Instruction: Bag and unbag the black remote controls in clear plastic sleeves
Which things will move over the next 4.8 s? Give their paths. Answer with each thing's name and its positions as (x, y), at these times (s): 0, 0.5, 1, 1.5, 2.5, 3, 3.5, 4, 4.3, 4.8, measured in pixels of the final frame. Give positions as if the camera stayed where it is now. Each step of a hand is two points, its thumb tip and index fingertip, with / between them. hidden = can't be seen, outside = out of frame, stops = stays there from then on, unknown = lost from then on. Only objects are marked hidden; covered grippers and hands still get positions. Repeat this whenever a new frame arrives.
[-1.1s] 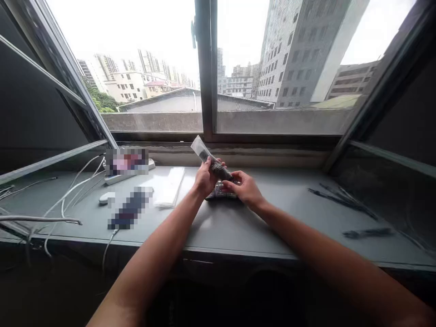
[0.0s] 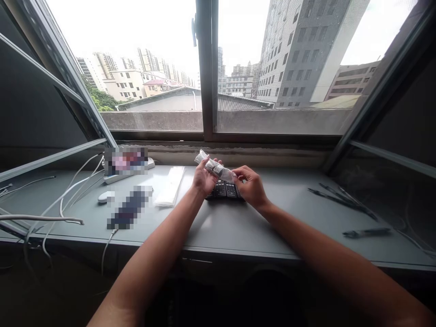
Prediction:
black remote control: (216, 169) (204, 179) (213, 182) (214, 181) (198, 186) stops
clear plastic sleeve: (216, 169) (203, 178) (219, 181) (218, 180) (202, 206) stops
clear plastic sleeve: hidden hidden hidden hidden hidden (176, 173) (177, 172) (199, 157) (216, 164) (215, 165)
left hand: (209, 157)/(212, 158) (202, 164)/(197, 166) (212, 162)/(214, 161) (214, 168)/(212, 167) (197, 171)/(193, 172) (192, 174)/(184, 180) (193, 173)/(187, 181) (204, 158)/(201, 152) (217, 158)/(212, 149) (211, 154)/(218, 156)
right hand: (230, 175)/(229, 175) (221, 194)/(214, 189) (220, 189)/(211, 185) (222, 188)/(214, 191) (238, 177)/(235, 173) (237, 178)/(236, 175) (237, 178)/(236, 174) (237, 177)/(236, 170) (225, 189)/(224, 169) (235, 174)/(229, 172)

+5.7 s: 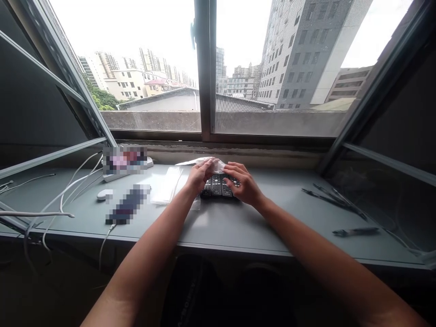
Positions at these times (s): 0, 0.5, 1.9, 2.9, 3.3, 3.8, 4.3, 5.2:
black remote control: (236, 184) (236, 184) (236, 184) (236, 184) (236, 184) (236, 184) (237, 183) (238, 173)
left hand: (213, 160)/(214, 159) (202, 157)/(210, 157) (194, 157)/(200, 153) (179, 154)/(191, 153) (209, 158)/(213, 158) (204, 155)/(206, 156) (201, 155)/(202, 155) (201, 155)/(201, 157)
right hand: (225, 180)/(219, 171) (221, 186)/(215, 175) (218, 189)/(213, 171) (221, 184)/(216, 166) (229, 173)/(219, 164) (235, 167)/(231, 168) (235, 182)/(237, 175) (240, 164)/(233, 168)

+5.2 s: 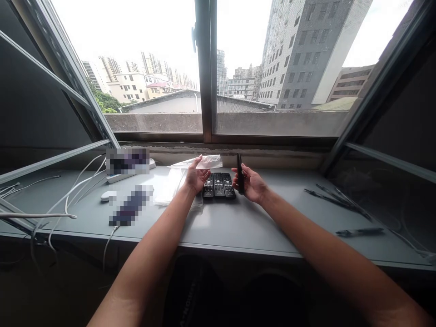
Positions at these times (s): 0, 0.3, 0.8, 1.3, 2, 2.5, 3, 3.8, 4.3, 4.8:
black remote control: (240, 174) (239, 175) (239, 175) (237, 175) (239, 173) (238, 171) (235, 169) (230, 170) (226, 175) (225, 180)
left hand: (203, 156)/(203, 158) (202, 157)/(203, 159) (202, 157)/(203, 159) (203, 157)/(203, 159) (203, 157)/(203, 159) (202, 157)/(203, 158) (202, 157)/(203, 159) (197, 156)/(199, 158) (193, 159)/(194, 159) (201, 160)/(203, 158)
right hand: (242, 165)/(235, 169) (243, 167)/(233, 168) (242, 168)/(232, 168) (241, 166)/(232, 170) (239, 167)/(233, 170) (240, 167)/(232, 169) (230, 176)/(232, 170) (229, 173)/(229, 175) (231, 176)/(226, 169) (229, 178)/(231, 183)

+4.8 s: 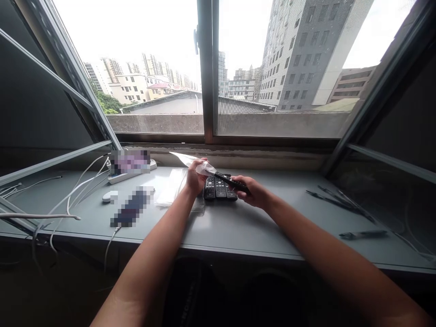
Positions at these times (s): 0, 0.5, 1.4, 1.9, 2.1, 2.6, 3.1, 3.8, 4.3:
clear plastic sleeve: (194, 163) (202, 158) (201, 154) (211, 157) (206, 159) (216, 162) (209, 163) (218, 165) (218, 172)
black remote control: (228, 182) (226, 177) (222, 170) (221, 168) (217, 170) (221, 169) (215, 169) (221, 169) (218, 171)
left hand: (203, 161)/(204, 159) (222, 169)/(224, 164) (215, 163)/(212, 161) (215, 161)/(214, 160) (209, 160)/(211, 157) (221, 164)/(225, 164) (210, 161)/(215, 159) (223, 167)/(228, 165) (215, 163)/(221, 161)
right hand: (231, 179)/(233, 185) (229, 175)/(225, 172) (227, 179)/(231, 185) (229, 177)/(229, 183) (224, 183)/(225, 184) (225, 185)/(226, 181) (222, 185)/(229, 185) (228, 182)/(231, 186) (223, 186)/(223, 184)

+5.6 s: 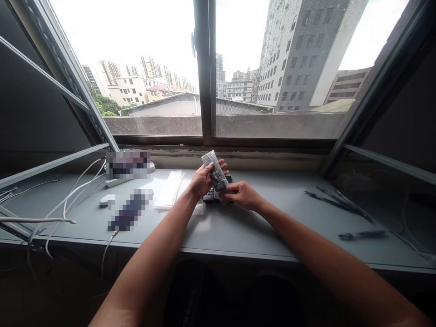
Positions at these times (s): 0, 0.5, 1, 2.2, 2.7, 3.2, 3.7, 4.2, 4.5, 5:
clear plastic sleeve: (215, 174) (220, 170) (240, 170) (241, 208) stops
black remote control: (216, 173) (221, 171) (242, 171) (240, 193) stops
clear plastic sleeve: hidden hidden hidden (176, 175) (222, 165) (214, 162) (210, 168) (201, 166) (202, 167) (198, 166)
left hand: (213, 164)/(217, 159) (217, 165)/(219, 164) (208, 163)/(209, 163) (195, 174)/(190, 174) (221, 168)/(219, 158) (204, 162)/(200, 159) (210, 166)/(210, 165) (210, 164)/(205, 163) (215, 166)/(211, 165) (206, 163)/(202, 162)
right hand: (219, 197)/(218, 197) (224, 185)/(222, 186) (242, 180)/(239, 178) (249, 188)/(252, 193) (240, 186)/(240, 176) (229, 166)/(232, 166) (232, 175)/(226, 172) (231, 175)/(226, 167) (226, 179)/(222, 171) (230, 176)/(224, 170)

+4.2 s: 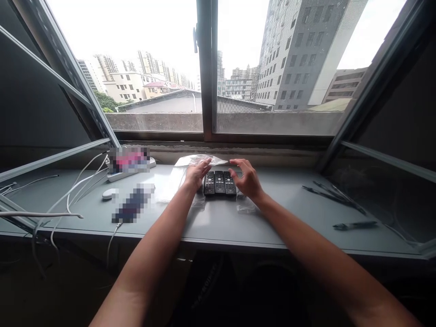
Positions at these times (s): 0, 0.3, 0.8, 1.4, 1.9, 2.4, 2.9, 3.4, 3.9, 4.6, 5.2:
clear plastic sleeve: (203, 161) (204, 162) (199, 161) (205, 162) (207, 161) (206, 160) (207, 160) (209, 162) (212, 165) (209, 166) (205, 164)
left hand: (211, 159)/(206, 158) (216, 161)/(212, 160) (208, 158)/(204, 158) (212, 159)/(210, 159) (215, 159)/(212, 160) (215, 160)/(211, 160) (216, 159)/(213, 160) (211, 157)/(213, 159) (206, 155)/(212, 156) (199, 154)/(205, 155) (195, 154)/(201, 153)
right hand: (232, 169)/(227, 161) (227, 173)/(223, 166) (231, 171)/(226, 165) (225, 177)/(221, 169) (225, 177)/(220, 166) (222, 182)/(216, 173) (222, 179)/(217, 166) (220, 182)/(216, 167) (221, 180)/(215, 168) (218, 187)/(213, 169) (220, 182)/(213, 171)

